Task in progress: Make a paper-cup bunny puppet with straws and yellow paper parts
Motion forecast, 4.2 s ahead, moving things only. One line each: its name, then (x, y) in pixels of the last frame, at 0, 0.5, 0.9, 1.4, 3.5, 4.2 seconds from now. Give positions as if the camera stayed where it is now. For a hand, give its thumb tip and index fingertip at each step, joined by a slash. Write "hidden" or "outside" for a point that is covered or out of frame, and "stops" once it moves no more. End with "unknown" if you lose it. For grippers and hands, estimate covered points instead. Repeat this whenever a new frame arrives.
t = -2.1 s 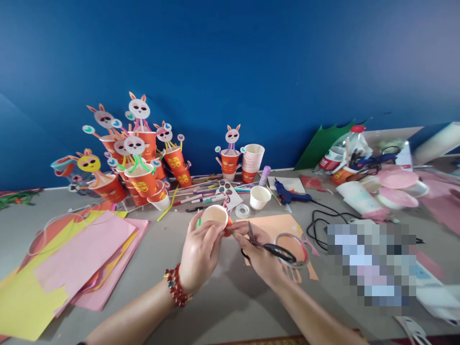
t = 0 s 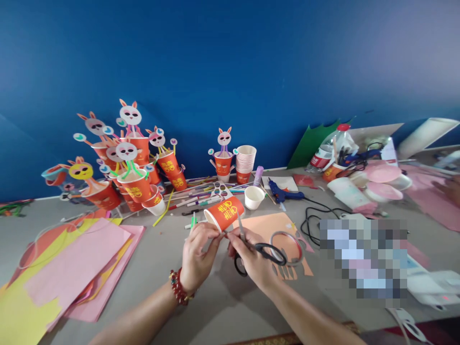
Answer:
orange paper cup with yellow lettering: (224, 213) (224, 212) (223, 213) (228, 211) (214, 232) (214, 235)
black-handled scissors: (249, 248) (249, 253) (254, 257) (255, 250) (264, 250) (258, 253)
left hand: (220, 235)/(221, 239) (220, 232)/(221, 233) (221, 236)/(222, 233) (217, 230)/(218, 227) (214, 249)/(215, 221) (223, 247)/(221, 210)
right hand: (230, 233)/(230, 245) (232, 238)/(232, 248) (234, 238)/(235, 244) (235, 234)/(236, 243) (241, 232)/(246, 246) (234, 239)/(240, 251)

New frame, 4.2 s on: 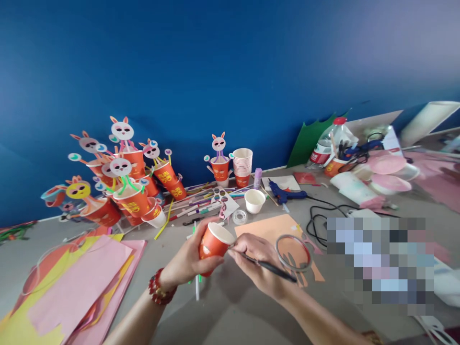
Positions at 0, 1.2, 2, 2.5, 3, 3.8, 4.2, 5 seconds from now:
orange paper cup with yellow lettering: (214, 246) (215, 248) (209, 260) (210, 253) (208, 243) (210, 239) (210, 245) (216, 262)
black-handled scissors: (260, 264) (258, 252) (255, 292) (255, 270) (259, 262) (260, 255) (252, 255) (248, 261)
left hand: (223, 259)/(220, 219) (224, 248)/(219, 221) (216, 249)/(223, 240) (217, 244)/(220, 229) (211, 232)/(211, 218) (216, 253)/(204, 213) (223, 256)/(200, 226) (220, 265)/(220, 247)
right hand: (235, 250)/(241, 263) (234, 242)/(240, 253) (227, 265)/(227, 273) (232, 256)/(236, 266) (234, 247)/(244, 261) (240, 243)/(242, 254) (238, 239)/(241, 253) (237, 246)/(239, 263)

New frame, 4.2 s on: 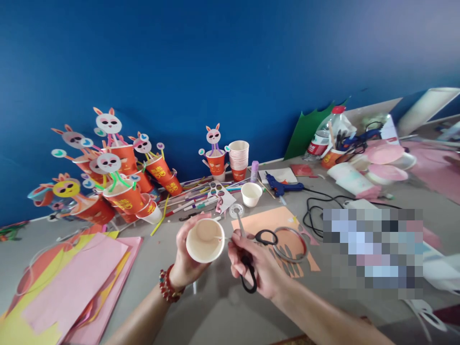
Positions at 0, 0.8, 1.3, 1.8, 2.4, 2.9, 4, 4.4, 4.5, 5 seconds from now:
orange paper cup with yellow lettering: (205, 241) (210, 258) (210, 259) (204, 243) (207, 248) (205, 259) (206, 234) (204, 245) (203, 247) (202, 239)
black-handled scissors: (247, 249) (244, 256) (253, 255) (264, 253) (259, 260) (258, 259) (251, 249) (248, 248) stops
left hand: (219, 251)/(194, 222) (215, 260)/(213, 244) (220, 270)/(205, 241) (202, 243)/(199, 208) (208, 242)/(204, 211) (210, 248)/(224, 227) (217, 255)/(208, 215) (222, 258)/(202, 229) (222, 259)/(201, 230) (209, 243)/(202, 225)
right hand: (234, 233)/(236, 248) (232, 240)/(235, 258) (237, 244)/(239, 255) (249, 240)/(251, 255) (232, 246)/(239, 261) (229, 253)/(238, 269) (230, 238)/(231, 246) (231, 234)/(228, 238) (230, 234)/(229, 241) (225, 240)/(232, 252)

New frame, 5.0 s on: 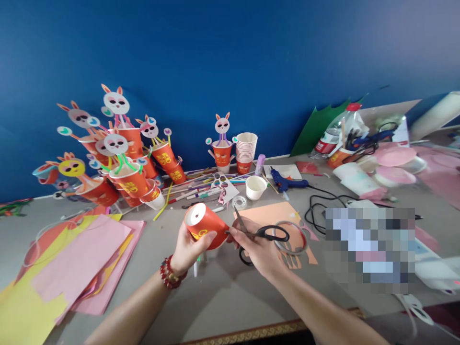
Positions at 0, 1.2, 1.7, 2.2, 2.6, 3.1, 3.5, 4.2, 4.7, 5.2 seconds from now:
orange paper cup with yellow lettering: (206, 226) (201, 228) (206, 231) (208, 231) (205, 238) (206, 234) (206, 231) (202, 224) (212, 227) (220, 255)
black-handled scissors: (251, 237) (251, 241) (250, 242) (253, 243) (249, 240) (250, 240) (253, 240) (262, 238) (261, 235) (257, 238)
left hand: (214, 230)/(206, 213) (210, 235)/(208, 213) (214, 237)/(213, 218) (213, 231)/(208, 217) (224, 251)/(206, 221) unknown
right hand: (231, 227)/(236, 240) (232, 230)/(234, 248) (231, 231)/(229, 249) (231, 235)/(234, 254) (233, 224)/(233, 249) (233, 226)/(232, 249) (234, 231)/(234, 251) (248, 224)/(240, 248) (247, 221)/(233, 235) (241, 225)/(234, 246)

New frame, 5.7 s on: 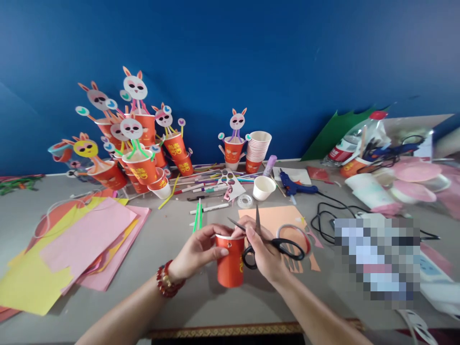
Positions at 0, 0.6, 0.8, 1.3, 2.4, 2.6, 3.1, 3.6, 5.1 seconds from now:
orange paper cup with yellow lettering: (231, 259) (233, 264) (233, 263) (231, 262) (225, 239) (223, 236) (221, 230) (222, 242) (221, 236)
black-handled scissors: (260, 241) (260, 238) (259, 237) (258, 237) (259, 253) (256, 252) (253, 254) (254, 260) (252, 266)
left hand: (227, 251)/(227, 241) (230, 257)/(226, 255) (229, 257)/(225, 253) (228, 256)/(224, 251) (218, 233)/(217, 239) (216, 233)/(216, 238) (215, 233)/(216, 239) (218, 236)/(215, 245) (218, 239)/(219, 246)
right hand: (247, 226)/(234, 241) (246, 222)/(237, 242) (246, 222)/(237, 240) (245, 222)/(236, 240) (237, 239)/(240, 256) (234, 236)/(241, 256) (230, 237)/(235, 259) (230, 244)/(237, 262) (229, 243)/(233, 259)

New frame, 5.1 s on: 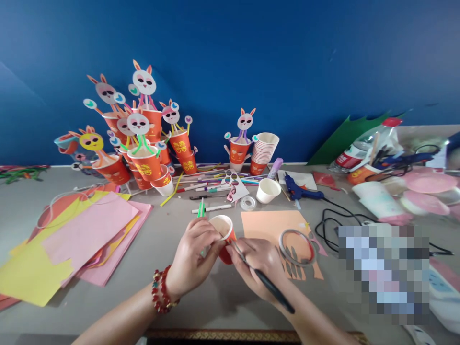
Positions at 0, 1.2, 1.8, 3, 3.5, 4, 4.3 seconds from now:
orange paper cup with yellow lettering: (224, 238) (239, 224) (233, 219) (222, 214) (220, 213) (221, 215) (225, 217)
black-handled scissors: (256, 271) (258, 269) (255, 251) (252, 252) (254, 251) (252, 251) (255, 262)
left hand: (221, 241)/(222, 248) (223, 244)/(227, 245) (226, 246)/(231, 251) (219, 238)/(218, 238) stops
right hand: (233, 246)/(236, 262) (236, 246)/(237, 261) (237, 235)/(231, 258) (233, 235)/(224, 254) (234, 235)/(225, 253) (233, 237)/(224, 249) (233, 241)/(230, 256)

